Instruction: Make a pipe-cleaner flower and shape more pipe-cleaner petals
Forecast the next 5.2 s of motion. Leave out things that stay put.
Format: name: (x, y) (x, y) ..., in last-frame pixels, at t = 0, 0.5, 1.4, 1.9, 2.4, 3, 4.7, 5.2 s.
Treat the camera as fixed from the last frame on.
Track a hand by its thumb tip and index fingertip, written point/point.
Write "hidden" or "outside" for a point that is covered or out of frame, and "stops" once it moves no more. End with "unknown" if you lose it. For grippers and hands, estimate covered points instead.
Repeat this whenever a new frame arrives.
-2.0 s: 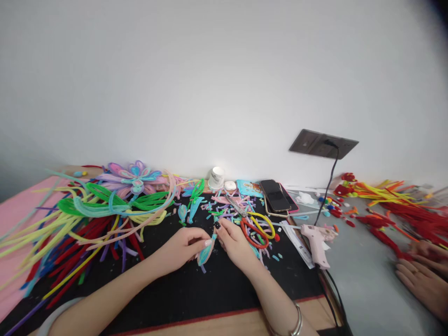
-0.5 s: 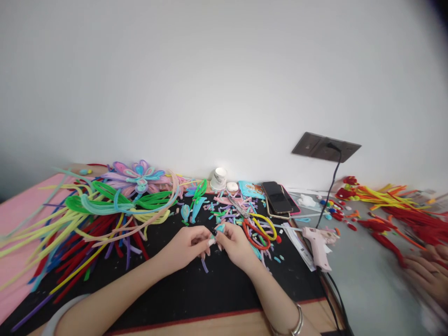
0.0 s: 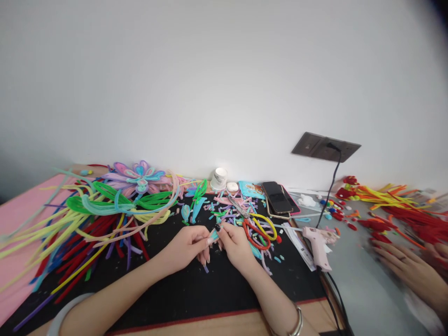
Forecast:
teal and pink pipe-cleaner petal: (214, 236) (214, 230) (190, 206) (187, 208) (185, 212) stops
bunch of pale yellow pipe cleaners: (60, 229) (60, 229) (60, 229) (60, 229) (60, 229) (60, 229) (57, 197) (69, 177)
left hand: (217, 239)/(211, 248) (215, 235)/(209, 244) (190, 212)/(182, 223) (188, 214)/(178, 225) (202, 229)/(189, 238) (204, 235)/(196, 245) (40, 192)/(41, 209) (54, 173)/(64, 167)
right hand: (218, 228)/(223, 244) (215, 230)/(219, 246) (236, 210)/(232, 222) (252, 207)/(247, 216) (237, 203)/(231, 202) (210, 203)/(210, 209) (159, 188)/(146, 178) (75, 178)/(60, 182)

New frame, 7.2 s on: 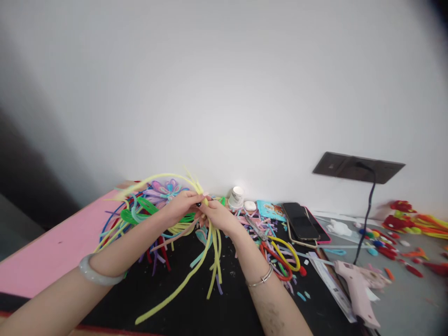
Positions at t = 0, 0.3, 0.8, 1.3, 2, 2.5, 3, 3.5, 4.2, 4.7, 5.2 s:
bunch of pale yellow pipe cleaners: (206, 205) (211, 206) (218, 220) (221, 222) (227, 225) (222, 223) (235, 220) (246, 216) (230, 234) (217, 236) (215, 238)
left hand: (210, 196)/(209, 207) (212, 196)/(211, 206) (189, 193)/(180, 200) (172, 203)/(163, 206) (232, 228)/(221, 235) (225, 224)/(214, 230) (197, 207)/(193, 215) (187, 210)/(174, 215) (232, 220)/(228, 227) (224, 218)/(221, 226) (224, 221)/(220, 229)
right hand: (199, 204)/(197, 218) (205, 205)/(200, 219) (234, 191)/(228, 201) unknown

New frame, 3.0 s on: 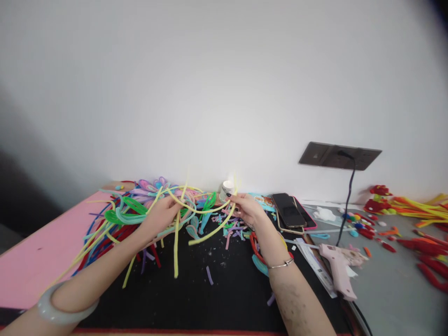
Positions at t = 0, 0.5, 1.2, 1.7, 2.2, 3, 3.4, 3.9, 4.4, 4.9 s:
bunch of pale yellow pipe cleaners: (224, 213) (233, 208) (218, 227) (206, 229) (203, 232) (209, 237) (208, 235) (206, 236) (207, 236) (209, 239)
left hand: (185, 202)/(181, 211) (176, 206)/(161, 212) (220, 212)/(217, 220) (213, 212)/(210, 220) (212, 215)/(209, 223) (219, 223)/(224, 234) (216, 220)/(222, 231) (217, 220)/(221, 233) (216, 219)/(220, 232) (219, 225)/(212, 238)

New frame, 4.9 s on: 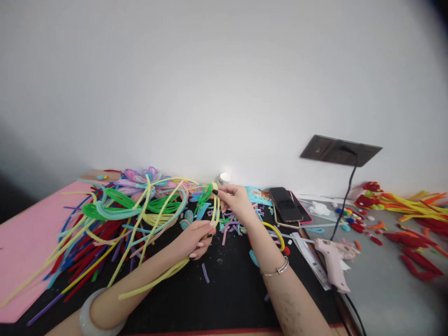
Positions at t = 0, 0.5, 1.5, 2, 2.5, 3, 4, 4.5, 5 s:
bunch of pale yellow pipe cleaners: (206, 237) (207, 239) (209, 240) (217, 228) (217, 227) (217, 230) (194, 218) (192, 221) (187, 231)
left hand: (217, 222)/(209, 235) (220, 225)/(211, 238) (220, 227)/(213, 240) (222, 231)/(217, 240) (220, 231)/(215, 241) (221, 231)/(213, 248) (203, 209)/(196, 222) unknown
right hand: (215, 192)/(214, 194) (216, 192)/(216, 193) (219, 190)/(220, 196) (233, 181)/(236, 189) (242, 176)/(243, 184) (236, 176)/(239, 185) (207, 212)/(208, 219) (205, 236)/(203, 243) (205, 243)/(197, 247)

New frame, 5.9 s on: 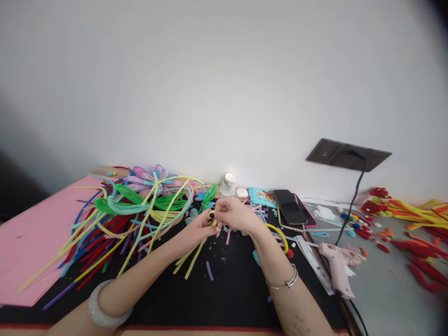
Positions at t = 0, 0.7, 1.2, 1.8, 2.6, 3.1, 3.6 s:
bunch of pale yellow pipe cleaners: (204, 235) (203, 230) (208, 215) (205, 228) (152, 191) (156, 194) (174, 193)
left hand: (221, 229)/(219, 222) (217, 219)/(219, 209) (217, 214)/(218, 214) (219, 216)/(215, 221) (163, 187)/(157, 196) (164, 197)/(165, 201) (186, 191)/(188, 194)
right hand: (217, 217)/(217, 220) (209, 216)/(215, 220) (212, 206)/(222, 209) (217, 204)/(219, 208) (177, 202)/(170, 202) (171, 203)/(170, 200) (183, 190)/(183, 187)

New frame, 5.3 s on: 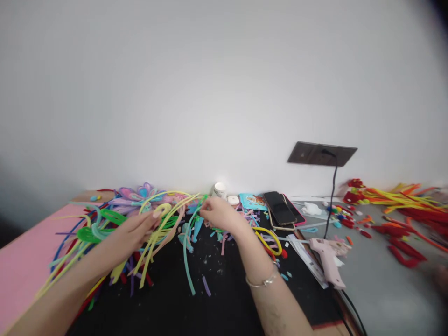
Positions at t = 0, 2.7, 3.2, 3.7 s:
bunch of pale yellow pipe cleaners: hidden (211, 236) (213, 240) (204, 228)
scissors with red and yellow handles: (262, 239) hidden (246, 270) (260, 240)
long teal pipe cleaner: (186, 245) (187, 223) stops

